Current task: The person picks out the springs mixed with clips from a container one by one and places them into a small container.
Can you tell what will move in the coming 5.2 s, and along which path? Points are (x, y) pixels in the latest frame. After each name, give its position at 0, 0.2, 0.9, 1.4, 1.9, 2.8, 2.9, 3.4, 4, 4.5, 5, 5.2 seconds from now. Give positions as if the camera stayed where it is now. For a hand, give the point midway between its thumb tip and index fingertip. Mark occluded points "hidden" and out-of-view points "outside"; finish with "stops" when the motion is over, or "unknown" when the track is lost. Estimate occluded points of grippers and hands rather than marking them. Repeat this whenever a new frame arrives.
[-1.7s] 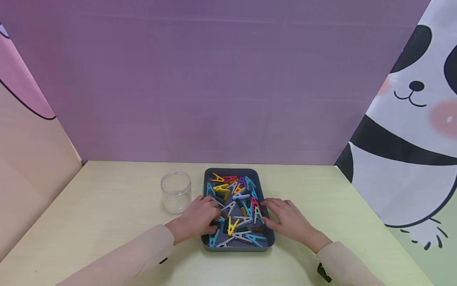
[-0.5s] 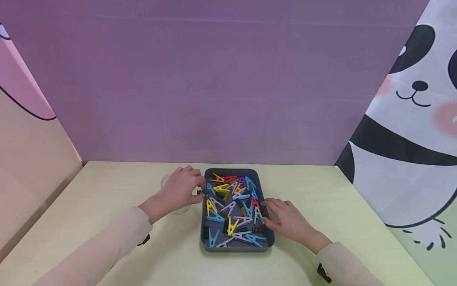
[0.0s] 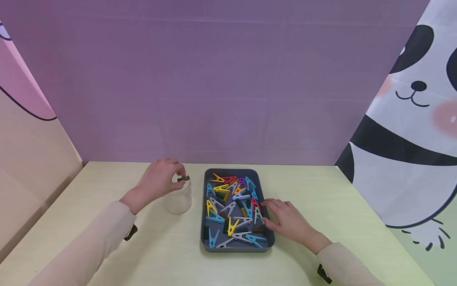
dark green spring: (184, 179) (179, 180) (178, 183) (178, 184) (185, 198) stops
left hand: (195, 180) (190, 180) (188, 183) (189, 184) (188, 185) (198, 182) (200, 183) (212, 195) (221, 218) (223, 226) (223, 230) (222, 231)

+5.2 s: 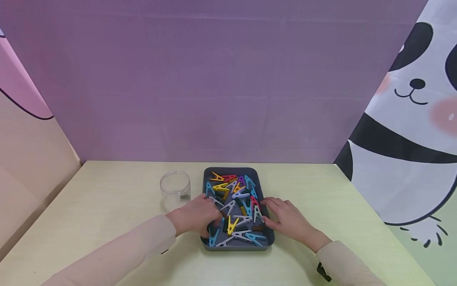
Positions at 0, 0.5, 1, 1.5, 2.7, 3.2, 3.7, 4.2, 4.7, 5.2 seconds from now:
dark green spring: (208, 229) (209, 229) (208, 227) (208, 223) (188, 187) (173, 178) (171, 180) (172, 180) (173, 193) (173, 193)
left hand: (222, 230) (222, 230) (222, 229) (224, 225) (202, 187) (187, 179) stops

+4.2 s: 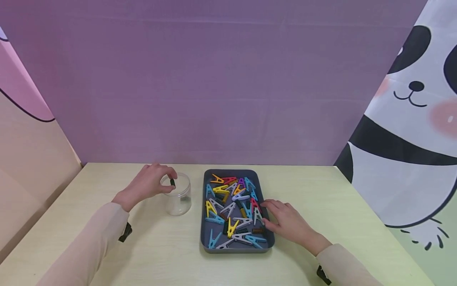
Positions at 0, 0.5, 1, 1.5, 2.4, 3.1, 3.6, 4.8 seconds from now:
dark green spring: (172, 182) (173, 195) stops
left hand: (186, 183) (185, 183) (187, 182) (198, 183) (221, 209) (233, 223) (236, 226) (236, 227)

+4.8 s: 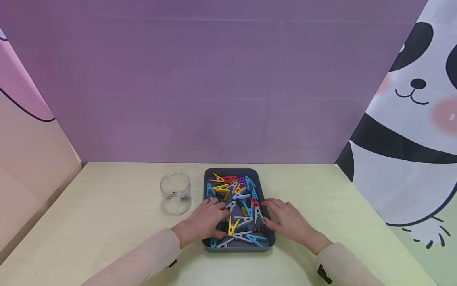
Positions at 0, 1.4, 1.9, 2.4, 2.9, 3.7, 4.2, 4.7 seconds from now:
dark green spring: (224, 226) (219, 211) (205, 193) (191, 183) (180, 181) (179, 182) (172, 211) (172, 211)
left hand: (237, 226) (229, 210) (216, 193) (201, 183) (191, 182) (189, 183) (189, 183) (193, 180)

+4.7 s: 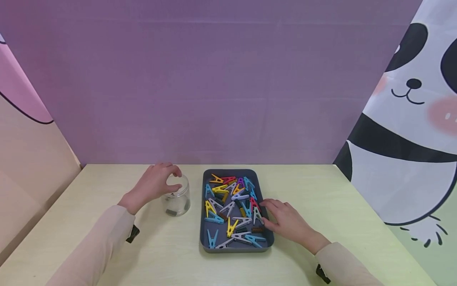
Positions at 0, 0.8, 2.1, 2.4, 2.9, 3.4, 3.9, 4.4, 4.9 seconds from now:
left hand: (192, 181) (212, 192) (234, 216) (236, 216) stops

